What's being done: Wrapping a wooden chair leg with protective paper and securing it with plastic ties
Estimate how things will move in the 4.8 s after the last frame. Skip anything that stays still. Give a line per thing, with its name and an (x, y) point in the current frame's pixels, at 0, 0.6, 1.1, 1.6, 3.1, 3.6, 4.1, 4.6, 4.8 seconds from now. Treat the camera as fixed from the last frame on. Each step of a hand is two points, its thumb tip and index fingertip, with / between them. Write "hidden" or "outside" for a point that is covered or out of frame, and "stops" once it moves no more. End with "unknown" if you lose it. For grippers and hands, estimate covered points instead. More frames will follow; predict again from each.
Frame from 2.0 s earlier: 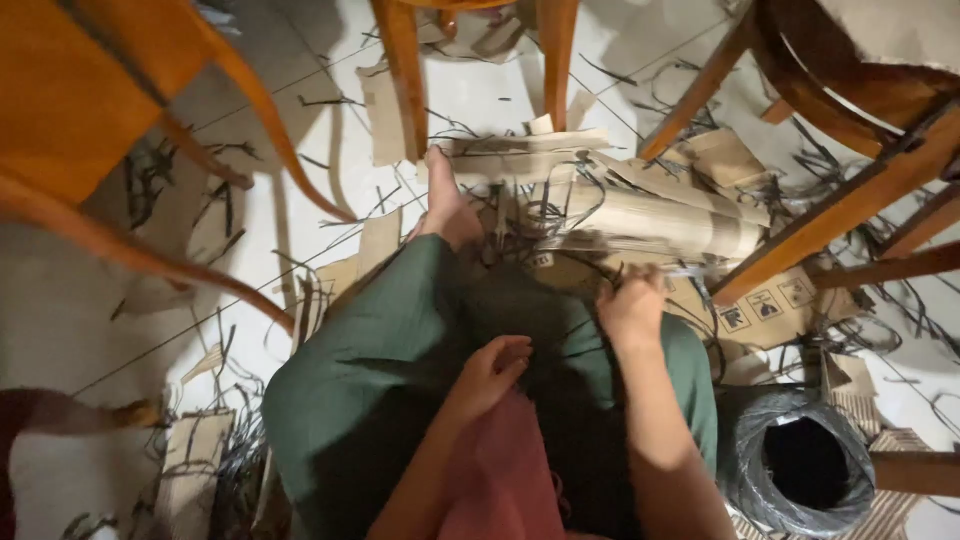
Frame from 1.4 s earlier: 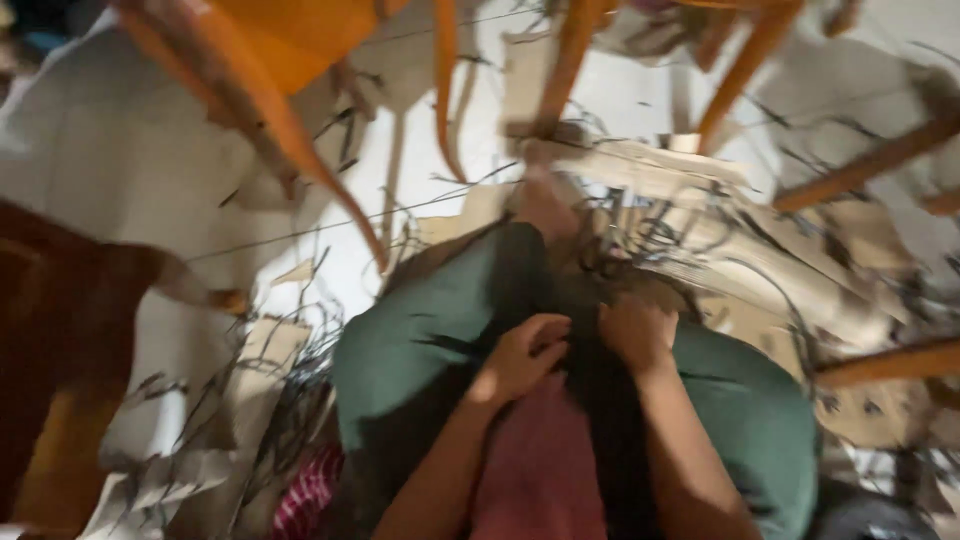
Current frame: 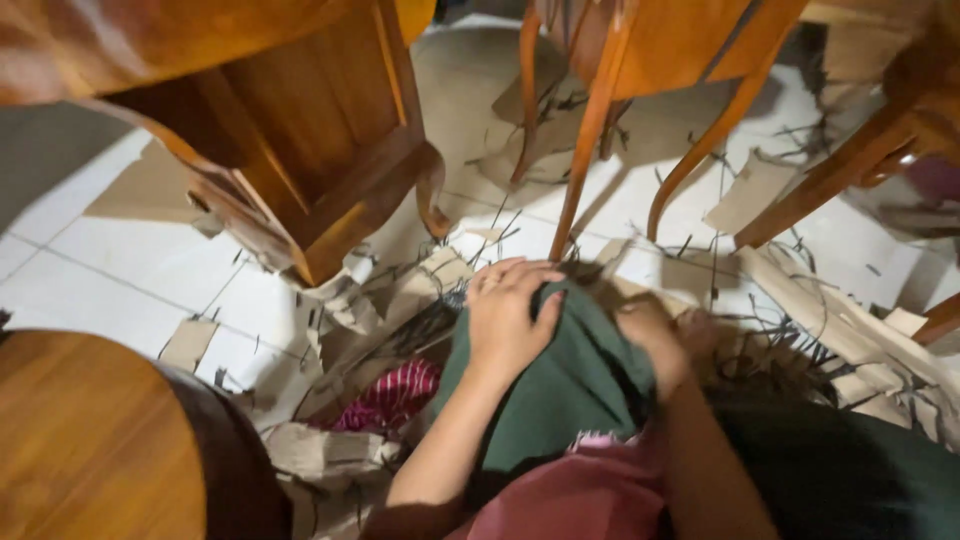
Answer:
brown cardboard wrapping strip: hidden (553, 295) (553, 293) hidden (584, 306) (591, 261) (552, 252) (540, 276) (590, 265)
left hand: (560, 298)/(562, 281) (501, 317)/(492, 305) (551, 220)/(539, 198) (582, 223)/(567, 219) (553, 326)/(549, 315) (584, 271)/(575, 258) (574, 258)/(561, 240) (504, 272)/(513, 272) (543, 281)/(550, 311)
right hand: (617, 313)/(623, 313) (560, 277)/(565, 281) (540, 243)/(555, 215) (563, 233)/(551, 244) (604, 303)/(617, 297) (605, 289)/(623, 262) (581, 316)/(589, 306) (634, 268)/(657, 256) (664, 254)/(680, 238)

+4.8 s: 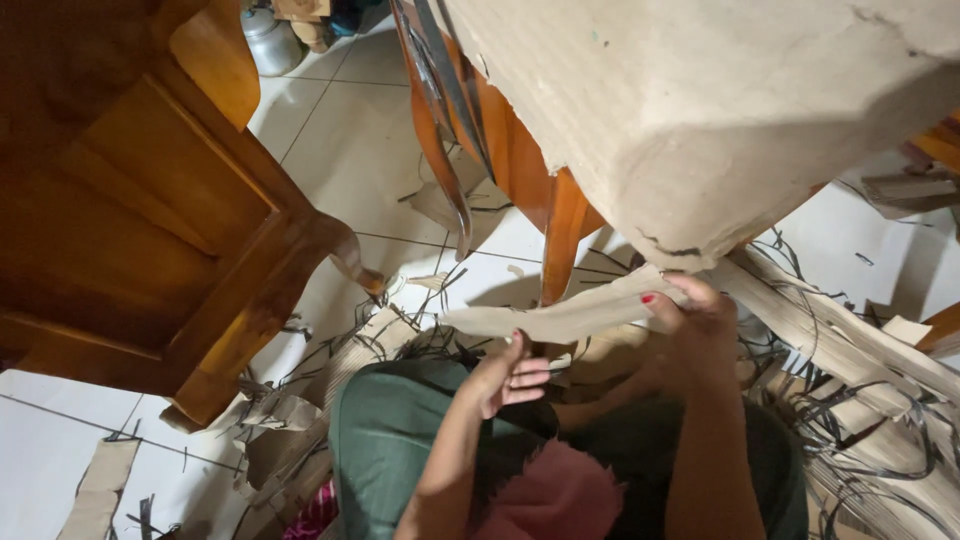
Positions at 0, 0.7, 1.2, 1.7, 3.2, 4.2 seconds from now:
brown cardboard wrapping strip: (558, 316) (583, 318) (560, 310) (557, 310) (556, 288) (551, 297)
left hand: (513, 327)/(528, 351) (545, 320)/(544, 316) (538, 316)/(533, 318) (532, 316)/(533, 317) (544, 310)/(541, 291) (521, 377)/(510, 378)
right hand: (638, 301)/(656, 280) (628, 322)/(638, 325) (592, 313)/(601, 289) (596, 301)/(618, 302) (569, 304)/(571, 267) (561, 310)/(611, 267)

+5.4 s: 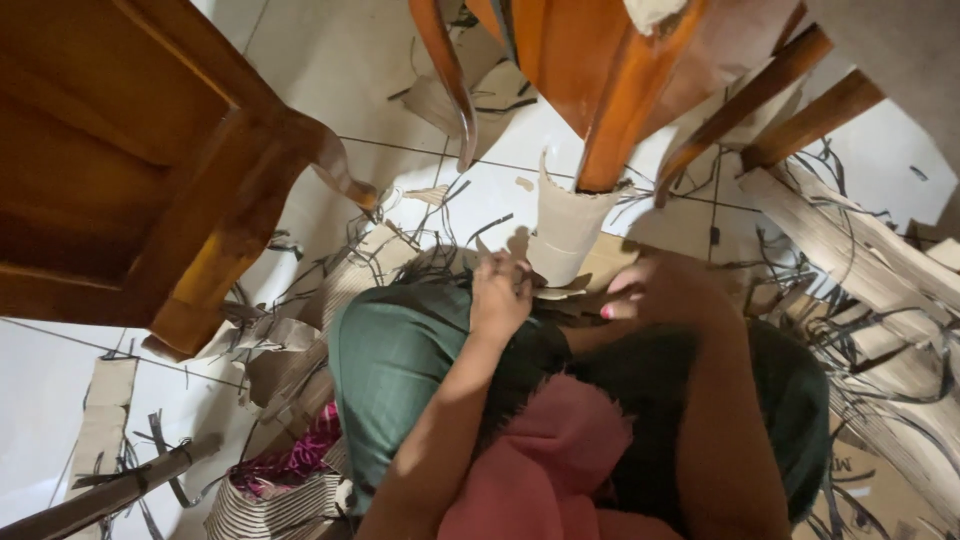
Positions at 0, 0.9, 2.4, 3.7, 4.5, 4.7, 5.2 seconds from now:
black plastic tie: (492, 245) (508, 269) (611, 262) (717, 267) (706, 258) (711, 263) (722, 280)
left hand: (527, 284)/(525, 271) (507, 287)/(500, 266) (598, 325)/(614, 291) (709, 262)/(707, 253) (695, 273)/(682, 231) (693, 281)/(679, 226) (708, 298)/(688, 227)
right hand: (605, 308)/(618, 290) (530, 306)/(528, 297) (610, 296)/(609, 256) (730, 259)/(723, 251) (711, 264)/(709, 254) (719, 263)/(708, 260) (726, 274)/(717, 263)

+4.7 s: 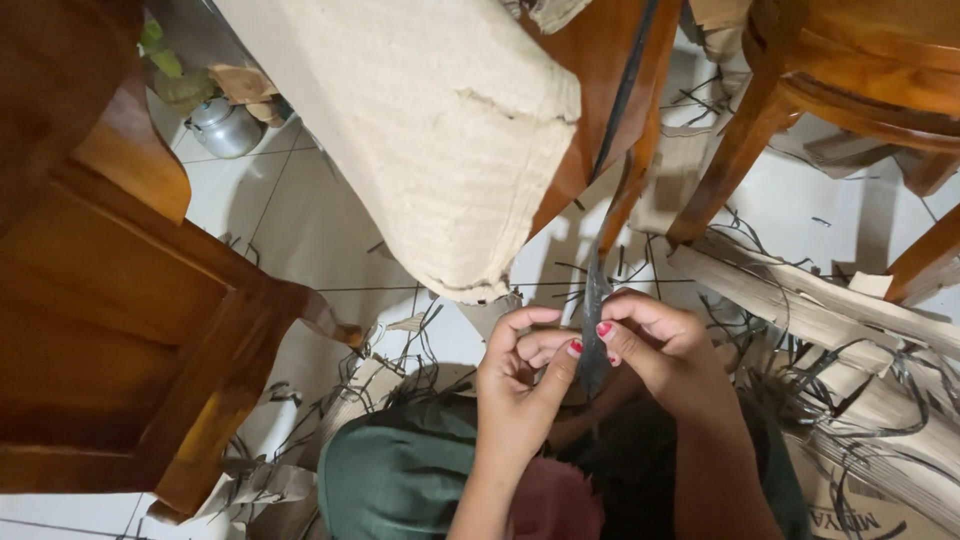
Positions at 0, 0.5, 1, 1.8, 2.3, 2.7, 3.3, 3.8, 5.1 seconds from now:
left hand: (577, 356)/(555, 314) (590, 368)/(557, 315) (588, 364)/(550, 312) (578, 355)/(538, 299) (582, 356)/(539, 298) (578, 355)/(537, 305) (572, 359)/(575, 341) (593, 346)/(560, 297) (572, 339)/(573, 329)
right hand: (607, 336)/(598, 335) (611, 344)/(602, 337) (611, 348)/(601, 340) (608, 357)/(603, 334) (611, 344)/(610, 324) (600, 356)/(592, 335) (609, 348)/(595, 334) (613, 336)/(599, 343) (606, 338)/(603, 313)

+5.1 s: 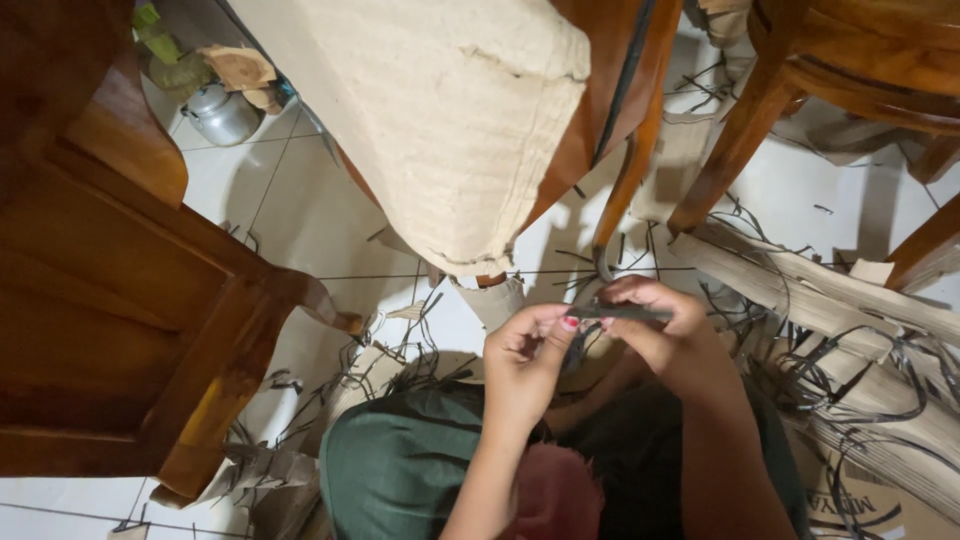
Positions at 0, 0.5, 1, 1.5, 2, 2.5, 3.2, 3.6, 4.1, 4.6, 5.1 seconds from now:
brown cardboard wrapping strip: (494, 303) (494, 303) (494, 303) (494, 303) (494, 303) (494, 303) (481, 310) (484, 303) (474, 295) (489, 306) (487, 291)
black plastic tie: (597, 315) (577, 322) (571, 305) (583, 326) (580, 305) (600, 263) (560, 268) (546, 265) (529, 310) (478, 271) (458, 294)
left hand: (571, 320)/(572, 310) (549, 311)/(556, 310) (581, 325)/(577, 309) (571, 329)/(581, 324) (532, 356)/(539, 366) (531, 391)/(524, 392) (518, 315)/(490, 288) (517, 311)/(486, 302) (491, 309)/(494, 299) (501, 290)/(482, 249) (484, 280)/(485, 283)
right hand: (605, 320)/(603, 295) (599, 308)/(592, 301) (583, 321)/(582, 308) (582, 312)/(581, 306) (621, 249)/(610, 266) (618, 273)/(615, 260) (573, 289)/(584, 313) (554, 287)/(563, 281) (488, 312)/(512, 259) (497, 308)/(501, 277) (493, 298)/(497, 281)

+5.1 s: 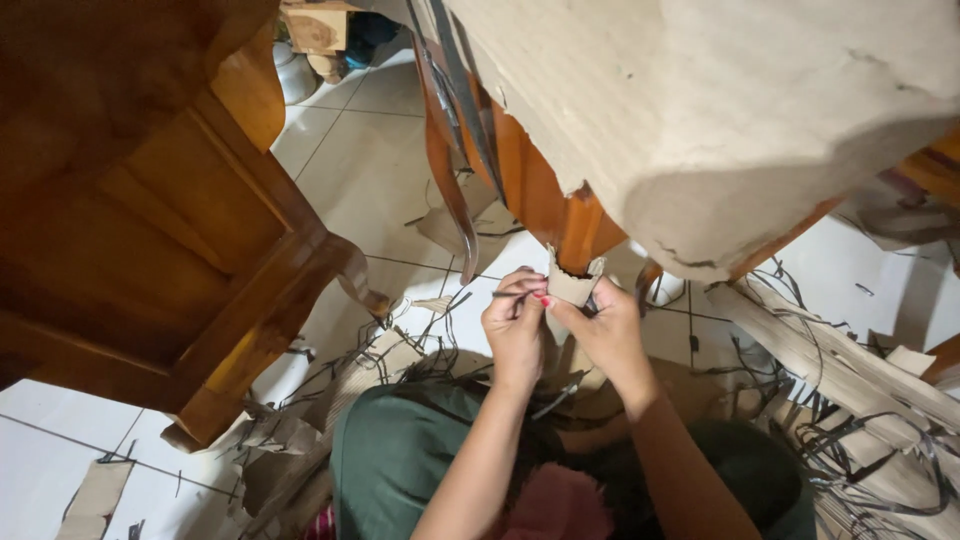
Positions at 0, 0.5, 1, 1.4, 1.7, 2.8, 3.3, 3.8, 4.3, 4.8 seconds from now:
black plastic tie: (516, 294) (578, 312) (588, 318) (557, 346) (525, 314) (556, 309) (561, 288) (555, 291) (560, 310) (565, 321)
left hand: (547, 286)/(547, 289) (553, 311)/(562, 318) (565, 318)/(571, 303) (572, 329)/(581, 317) (570, 312)/(579, 317) (569, 314)/(566, 324) (569, 296)/(558, 288) (557, 316)/(536, 295) (536, 309)/(554, 315) (571, 337)/(552, 337)
right hand: (550, 306)/(558, 289) (557, 309)/(574, 308) (590, 351)/(587, 337) (571, 358)/(564, 338) (572, 329)/(572, 311) (604, 344)/(598, 320) (579, 316)/(562, 320) (588, 312)/(564, 310) (578, 316)/(569, 323) (575, 322)/(571, 325)

